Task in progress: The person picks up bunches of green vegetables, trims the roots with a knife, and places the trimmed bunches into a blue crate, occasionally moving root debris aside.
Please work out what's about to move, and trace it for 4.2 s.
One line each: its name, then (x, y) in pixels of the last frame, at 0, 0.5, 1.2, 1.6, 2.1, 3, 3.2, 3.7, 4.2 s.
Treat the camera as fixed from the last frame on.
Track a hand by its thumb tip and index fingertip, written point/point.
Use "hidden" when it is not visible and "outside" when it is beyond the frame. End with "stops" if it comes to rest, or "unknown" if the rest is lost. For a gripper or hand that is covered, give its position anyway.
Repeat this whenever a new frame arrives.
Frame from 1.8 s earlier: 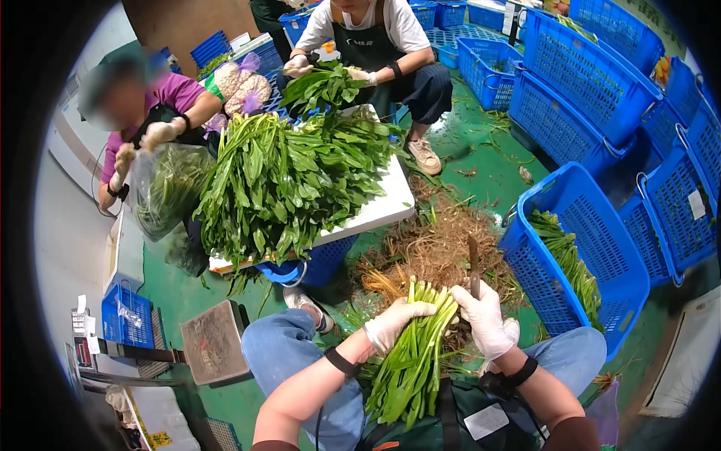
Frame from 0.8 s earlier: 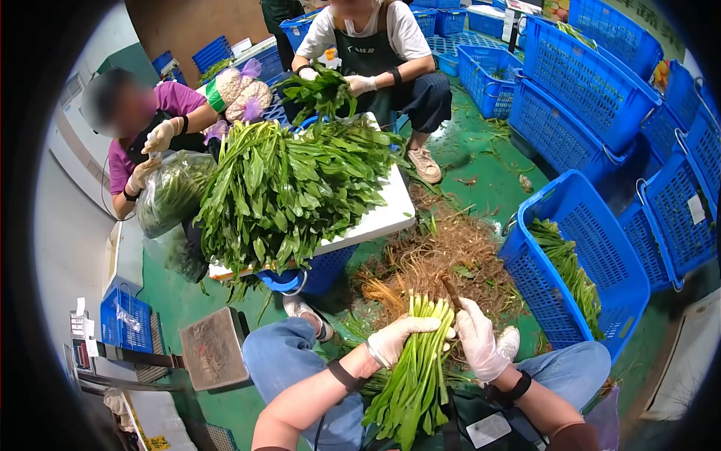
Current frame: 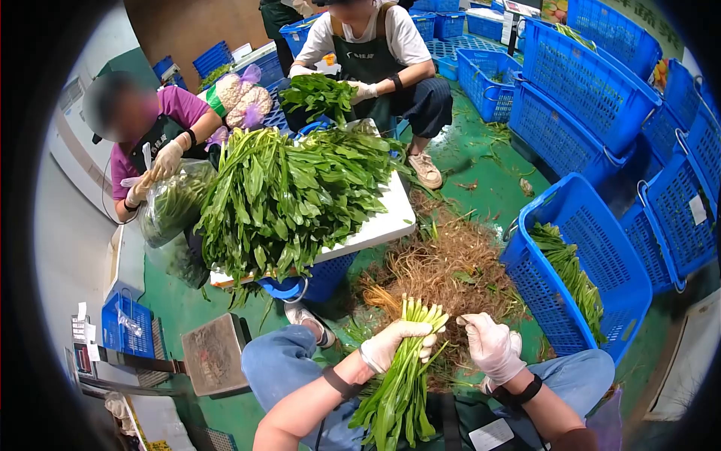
small dark-bladed knife: (462, 321) (471, 313) (482, 301) (463, 328) hidden hidden hidden hidden (435, 328)
bunch of long leafy greens: (406, 370) (404, 371) (415, 374) (398, 372) (399, 371) (399, 370) (398, 376) (396, 374) (388, 379)
left hand: (428, 326)/(443, 329) (426, 336)/(444, 337) (442, 338)/(453, 351) (428, 328)/(441, 336) (431, 328)/(441, 331) (433, 340)/(442, 332) (438, 337)/(442, 336) (436, 339)/(436, 332) (434, 343)/(417, 341)
right hand: (465, 327)/(463, 319) (469, 328)/(470, 326) (461, 314)/(467, 312) (463, 332)/(463, 323) (475, 318)/(476, 314) (473, 321)/(473, 318) (465, 327)/(463, 303) (481, 314)/(489, 282) (448, 335)/(459, 293)

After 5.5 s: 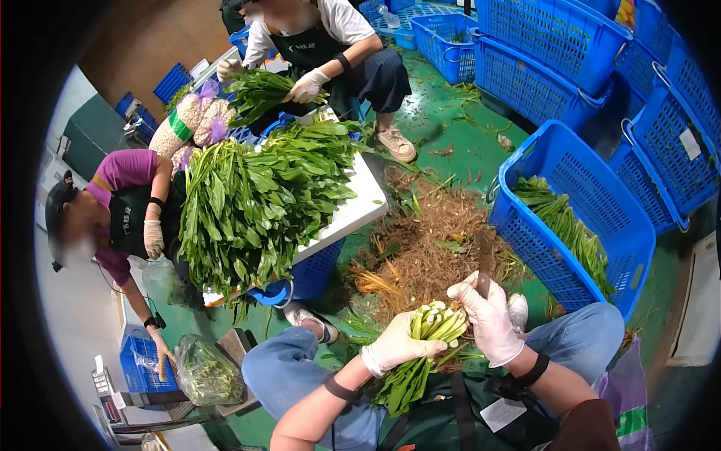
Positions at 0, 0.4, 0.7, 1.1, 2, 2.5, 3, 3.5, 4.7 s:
small dark-bladed knife: (484, 268) (451, 305) (437, 310) hidden hidden hidden hidden hidden (523, 188)
bunch of long leafy greens: (419, 352) (405, 347) (401, 346) (395, 341) (408, 326) (653, 157) (554, 214) (565, 226) (562, 221)
bunch of long leafy greens: hidden hidden hidden hidden hidden hidden hidden (396, 344) (362, 328)
left hand: (447, 346)/(453, 320) (426, 337)/(429, 312) (426, 338)/(427, 321) (416, 336)/(417, 318) (429, 316)/(379, 269) (390, 330)/(388, 309) (398, 330)/(389, 315) (405, 339)/(408, 329) (393, 331)/(378, 309)
right hand: (457, 288)/(453, 290) (460, 306)/(439, 292) (445, 318)/(427, 302) (475, 283)/(470, 276) (394, 314)/(414, 286) (699, 164)/(703, 162) (585, 205)/(583, 208) (579, 209)/(581, 213) (515, 213)/(521, 187)

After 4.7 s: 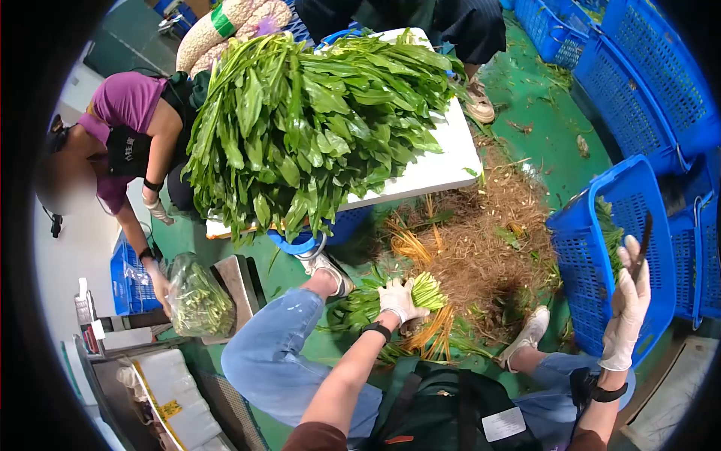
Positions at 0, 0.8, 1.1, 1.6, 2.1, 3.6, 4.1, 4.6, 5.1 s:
small dark-bladed knife: (642, 248) (623, 263) (564, 283) (557, 283) (548, 324) (536, 339) (547, 306) (542, 309) (531, 338)
bunch of long leafy greens: (389, 300) (386, 312) (412, 369) (475, 388) (458, 385) (459, 402) (467, 401) (457, 394) (438, 385)
left hand: (420, 311)/(410, 280) (402, 289)/(402, 280) (446, 342)/(449, 320) (513, 366)/(517, 338) (502, 341)/(503, 330) (493, 367)/(509, 354) (502, 371)/(509, 349) (500, 360)/(507, 334) (491, 358)/(492, 338)
right hand: (628, 272)/(638, 242) (609, 290)/(605, 271) (542, 333)/(554, 286) (532, 313)/(538, 285) (533, 335)/(541, 318) (540, 345)/(541, 334) (538, 326)/(536, 318) (521, 328)/(522, 321) (537, 346)/(538, 332)

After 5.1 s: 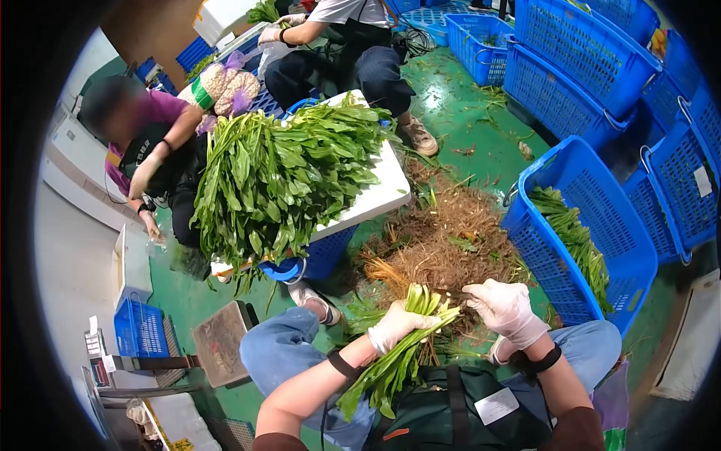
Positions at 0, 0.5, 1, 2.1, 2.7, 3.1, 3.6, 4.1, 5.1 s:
small dark-bladed knife: (464, 295) (478, 271) (466, 298) (460, 300) (458, 301) (480, 294) (486, 289) (463, 298) (469, 296)
bunch of long leafy greens: (397, 347) (409, 349) (392, 349) (409, 350) (402, 353) (396, 355) (407, 354) (399, 356) (405, 361)
left hand: (438, 321)/(440, 308) (446, 331)/(445, 311) (435, 317)/(429, 307) (437, 313)/(438, 305) (438, 321)/(439, 314) (438, 336)/(438, 326) (447, 340)/(451, 321) (434, 327)/(439, 318) (441, 347)/(450, 333)
right hand: (473, 302)/(469, 289) (459, 294)/(462, 284) (475, 305)/(475, 292) (444, 313)/(463, 292) (463, 307)/(465, 298) (465, 296)/(464, 288) (467, 290)/(471, 290) (464, 302)/(465, 292) (449, 305)/(453, 293)

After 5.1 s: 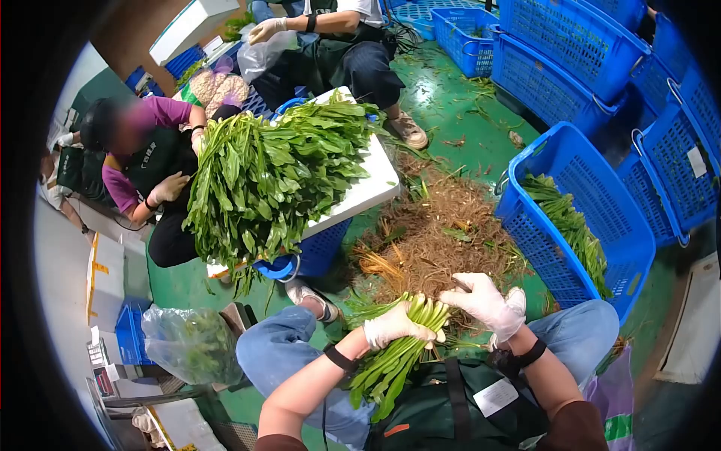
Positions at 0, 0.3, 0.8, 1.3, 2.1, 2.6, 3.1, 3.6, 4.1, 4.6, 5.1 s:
small dark-bladed knife: (462, 284) (463, 273) (449, 283) (434, 292) (472, 275) (472, 255) (456, 284) (493, 248) (440, 302) hidden hidden
bunch of long leafy greens: (400, 352) (403, 351) (390, 348) (392, 350) (394, 345) (405, 346) (399, 346) (396, 340) (397, 349) (398, 338) (391, 338)
left hand: (436, 337)/(444, 322) (439, 340)/(445, 319) (429, 313)/(420, 319) (429, 315)/(414, 311) (435, 313)/(421, 297) (441, 339)/(445, 321) (431, 337)/(437, 321) (428, 335)/(431, 321) (433, 338)/(437, 324) (431, 319)/(433, 309) (418, 330)/(422, 312)
right hand: (442, 294)/(446, 282) (448, 292)/(448, 281) (468, 277)/(466, 267) (444, 302)/(444, 296) (469, 276)/(467, 271) (463, 271)/(455, 269) (459, 291)/(443, 277) (482, 265)/(484, 249) (439, 309)/(441, 295) (472, 270)/(460, 256) (499, 258)/(497, 250)

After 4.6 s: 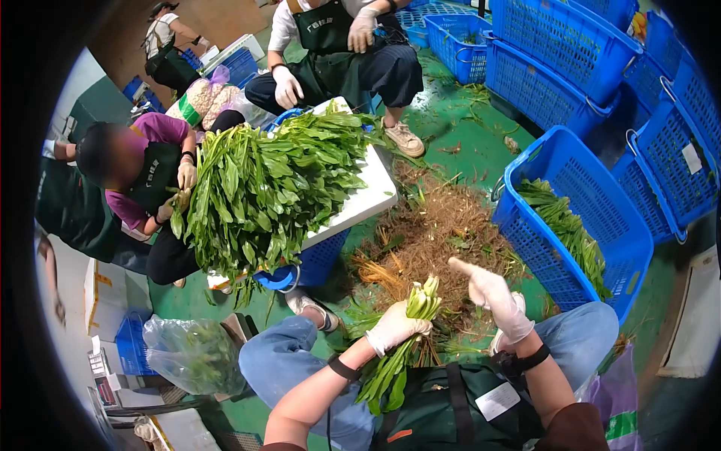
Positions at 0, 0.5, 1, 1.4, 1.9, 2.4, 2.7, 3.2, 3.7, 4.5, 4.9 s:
small dark-bladed knife: hidden hidden hidden hidden hidden hidden (415, 266) (466, 286) (555, 268) hidden hidden
bunch of long leafy greens: (399, 345) (392, 345) (404, 355) (395, 360) (394, 328) (370, 342) (368, 341) (403, 343) (425, 320) (497, 272) (636, 236)
left hand: (431, 325)/(432, 316) (418, 336)/(421, 319) (432, 355)/(441, 334) (433, 349)/(438, 339) (418, 312)/(414, 290) (396, 327)/(347, 264) (390, 354)/(385, 299) (416, 357)/(412, 321) (440, 331)/(429, 304) (498, 299)/(480, 280) (523, 305)/(531, 258)
right hand: (469, 276)/(457, 263) (496, 263)/(494, 256) (442, 270)/(434, 271) (434, 284)/(429, 286) (431, 274)/(431, 261) (370, 305)/(389, 286) (369, 304)/(385, 289) (412, 316)/(427, 299) (530, 279)/(532, 263) (490, 300)/(518, 252) (644, 221)/(644, 215)

